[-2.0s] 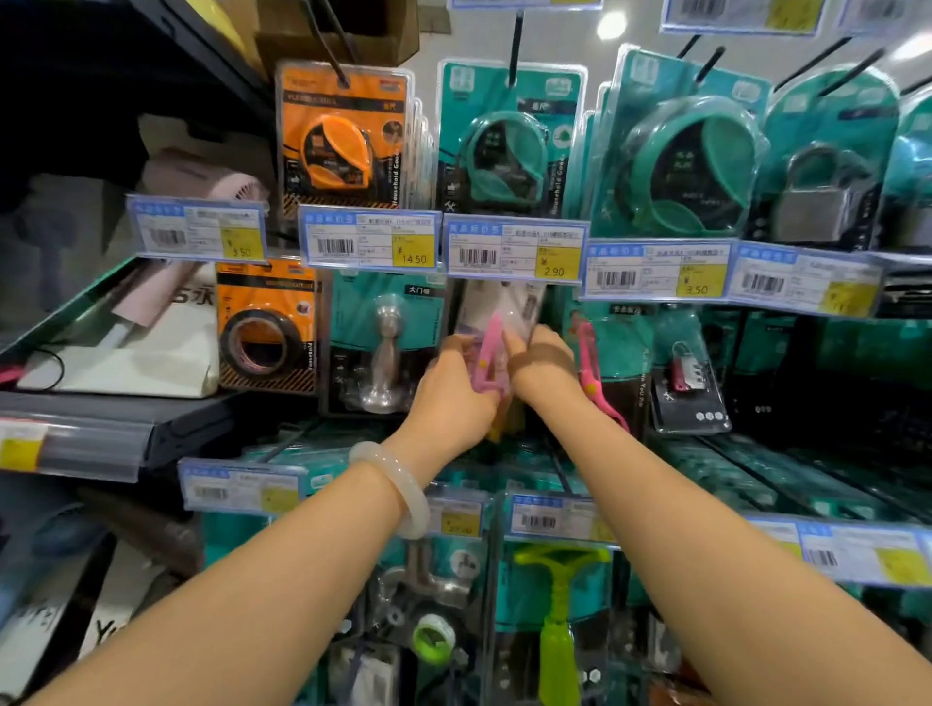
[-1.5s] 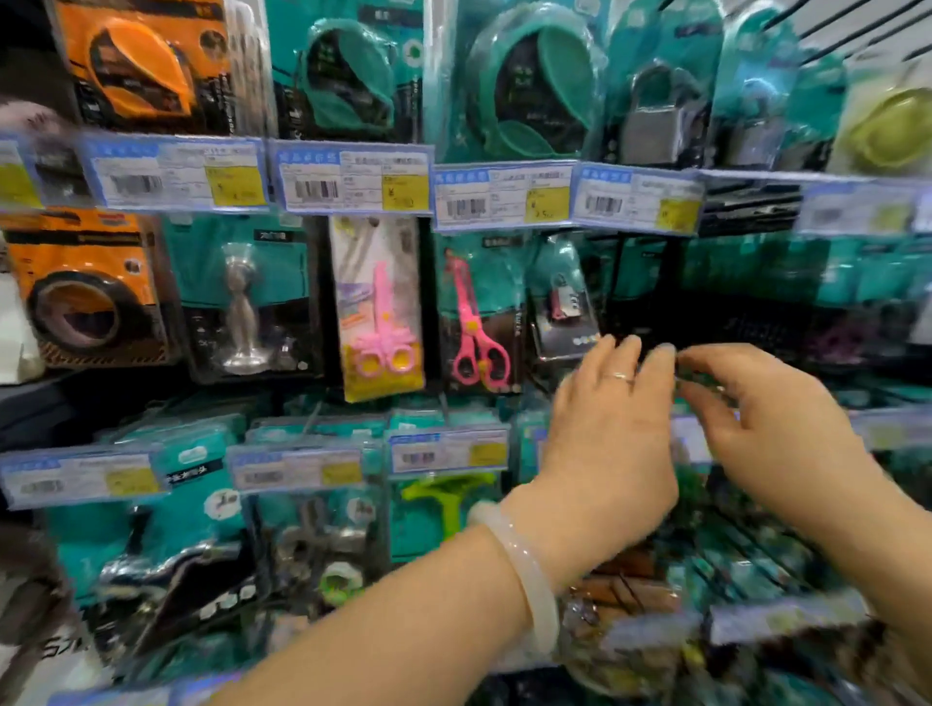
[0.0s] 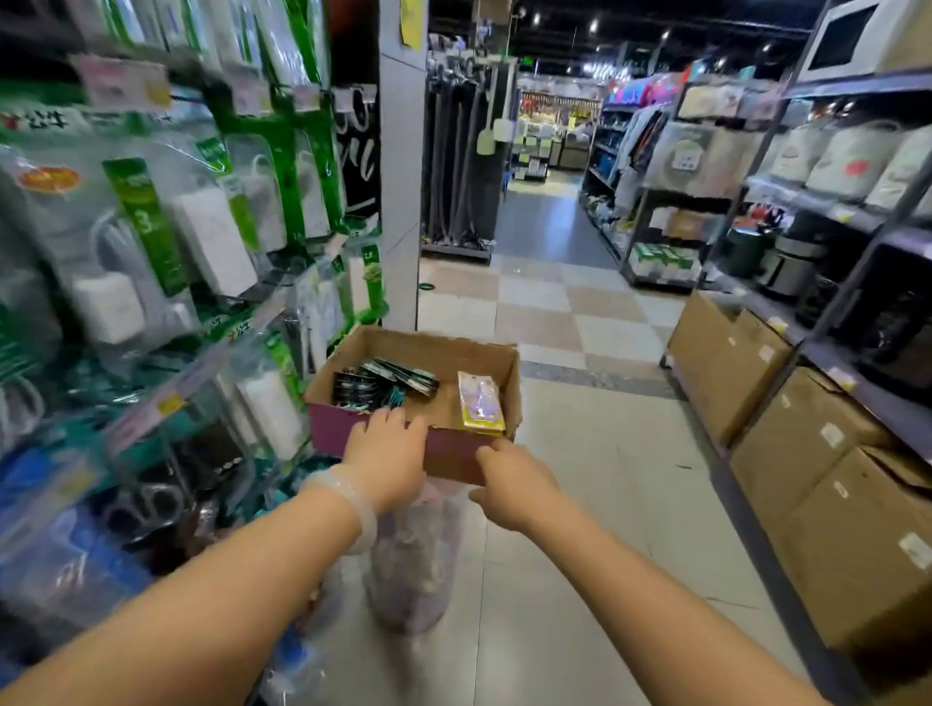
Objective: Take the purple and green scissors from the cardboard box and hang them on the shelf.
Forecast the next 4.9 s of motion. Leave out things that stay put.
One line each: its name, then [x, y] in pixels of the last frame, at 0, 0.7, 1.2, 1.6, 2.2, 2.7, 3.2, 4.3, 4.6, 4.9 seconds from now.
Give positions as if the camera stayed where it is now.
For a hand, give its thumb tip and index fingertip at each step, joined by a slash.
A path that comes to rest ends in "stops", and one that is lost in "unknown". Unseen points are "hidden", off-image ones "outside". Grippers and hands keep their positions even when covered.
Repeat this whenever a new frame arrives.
purple scissors in yellow and white pack: [481, 402] [480, 397] [459, 397] [430, 401] [414, 378] [373, 365] outside hidden hidden hidden
green scissors in yellow and white pack: hidden hidden [485, 411] [475, 415] [472, 413] [426, 356] outside hidden hidden hidden
left hand: [427, 467]/[419, 416] [478, 388]/[473, 389] [452, 399]/[448, 392] [419, 399]/[420, 393] [400, 374]/[404, 371] [353, 356]/[364, 360] outside unknown
right hand: [470, 488]/[483, 461] [477, 395]/[487, 379] [478, 397]/[486, 387] [463, 406]/[493, 387] [460, 406]/[486, 393] [421, 351]/[420, 344] outside unknown

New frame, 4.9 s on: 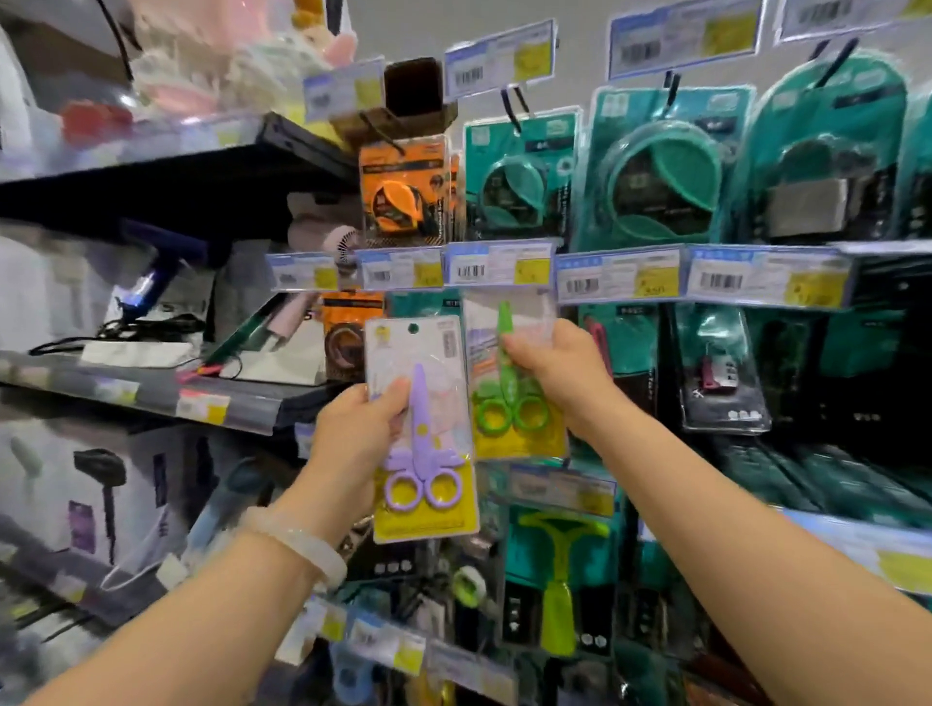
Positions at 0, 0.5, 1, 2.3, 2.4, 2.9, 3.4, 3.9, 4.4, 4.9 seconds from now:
purple scissors in yellow and white pack: [421, 428] [419, 423] [398, 429] [496, 398] [498, 376] [493, 368] [489, 370] [498, 368] [514, 369] [517, 363]
left hand: [403, 380]/[412, 385] [413, 378]/[417, 383] [398, 386]/[402, 392] [495, 358]/[499, 365] [499, 331]/[502, 346] [488, 321]/[494, 329] [490, 314]/[495, 333] [495, 308]/[492, 333] [513, 326]/[512, 344] [513, 369]/[493, 360]
right hand: [498, 342]/[502, 346] [496, 337]/[497, 327] [499, 343]/[510, 336] [526, 340]/[533, 349] [536, 322]/[535, 325] [521, 297]/[531, 329] [530, 304]/[521, 321] [533, 295]/[529, 321] [541, 307]/[541, 337] [550, 337]/[567, 339]

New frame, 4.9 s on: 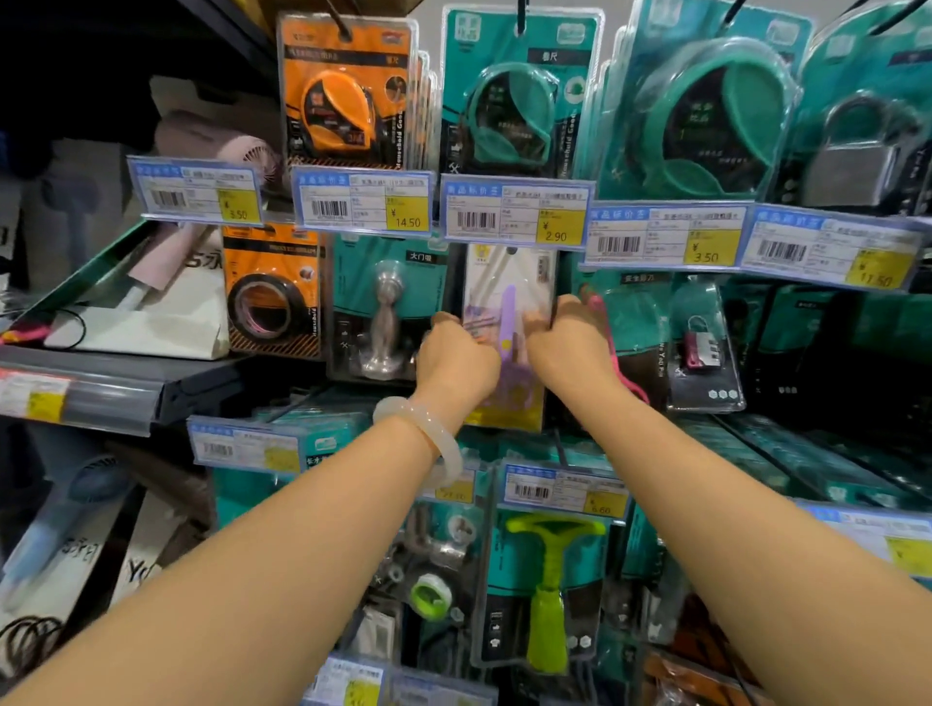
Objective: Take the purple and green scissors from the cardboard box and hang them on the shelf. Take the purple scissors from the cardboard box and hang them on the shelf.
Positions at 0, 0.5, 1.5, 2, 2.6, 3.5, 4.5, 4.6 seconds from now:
left hand: [492, 343]/[461, 331] [717, 451]/[700, 349] unknown
right hand: [538, 307]/[552, 310] [721, 457]/[707, 406] unknown

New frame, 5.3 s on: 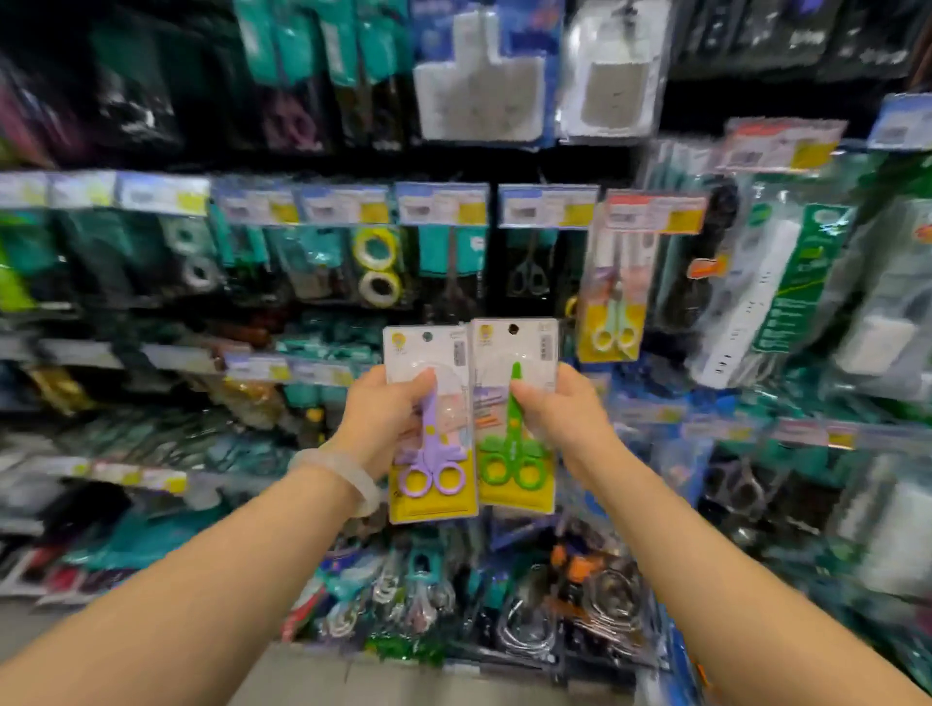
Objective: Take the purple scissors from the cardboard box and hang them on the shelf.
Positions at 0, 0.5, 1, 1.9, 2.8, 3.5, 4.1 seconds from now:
green scissors in yellow and white pack: [515, 415] [91, 354] outside outside outside hidden hidden
purple scissors in yellow and white pack: [431, 424] outside outside outside outside outside outside
left hand: [431, 374]/[439, 374] outside outside outside outside outside outside
right hand: [503, 384]/[502, 366] [54, 320]/[51, 302] outside outside outside outside outside

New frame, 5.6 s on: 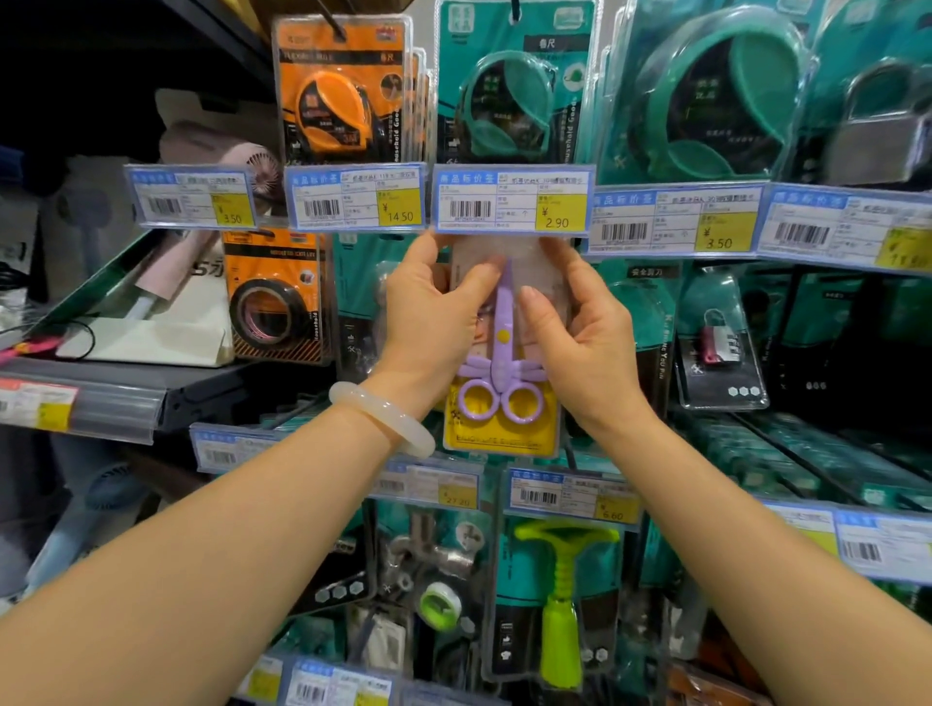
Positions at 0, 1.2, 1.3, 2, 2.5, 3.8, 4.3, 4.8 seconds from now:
left hand: [497, 261]/[479, 221] [489, 251]/[503, 215] [482, 256]/[500, 213] [487, 261]/[501, 255] [490, 258]/[503, 240] [494, 254]/[502, 240] [505, 258]/[502, 239] [516, 318]/[503, 249]
right hand: [523, 297]/[544, 234] [519, 292]/[548, 230] [512, 297]/[549, 229] [520, 290]/[544, 225] [520, 290]/[542, 228] [516, 291]/[529, 234] [517, 299]/[534, 241] [520, 304]/[521, 256]

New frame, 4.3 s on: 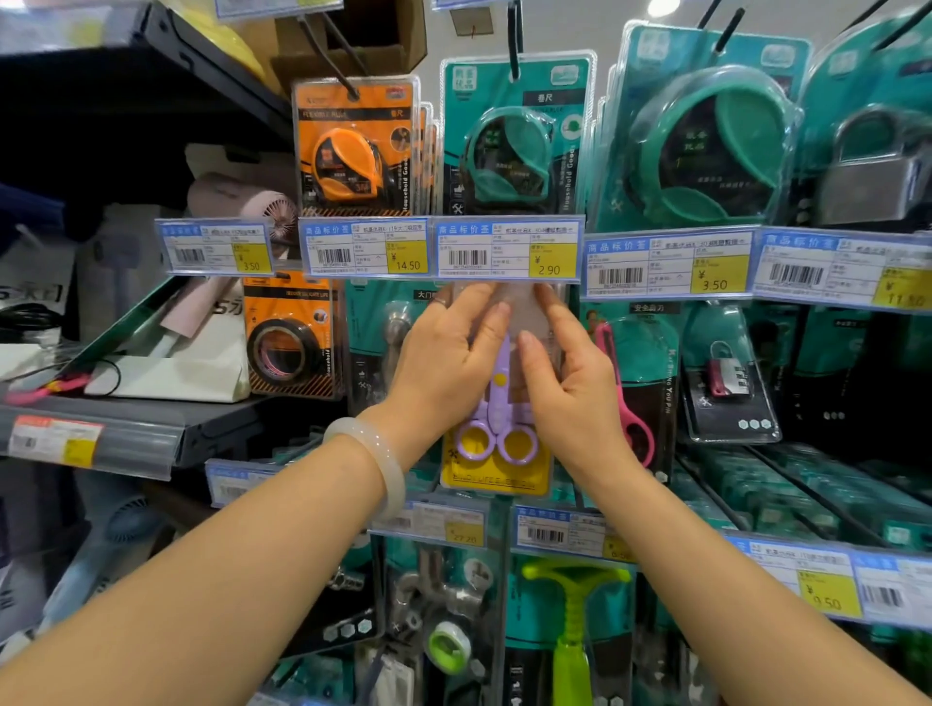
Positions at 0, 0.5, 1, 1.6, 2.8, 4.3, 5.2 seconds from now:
purple scissors in yellow and white pack: [498, 384] [519, 377] [507, 369] [526, 376] hidden hidden hidden
left hand: [507, 300]/[506, 279] [521, 353]/[508, 286] [513, 426]/[459, 322] outside unknown
right hand: [521, 337]/[536, 281] [525, 339]/[525, 292] [526, 416]/[535, 355] outside unknown

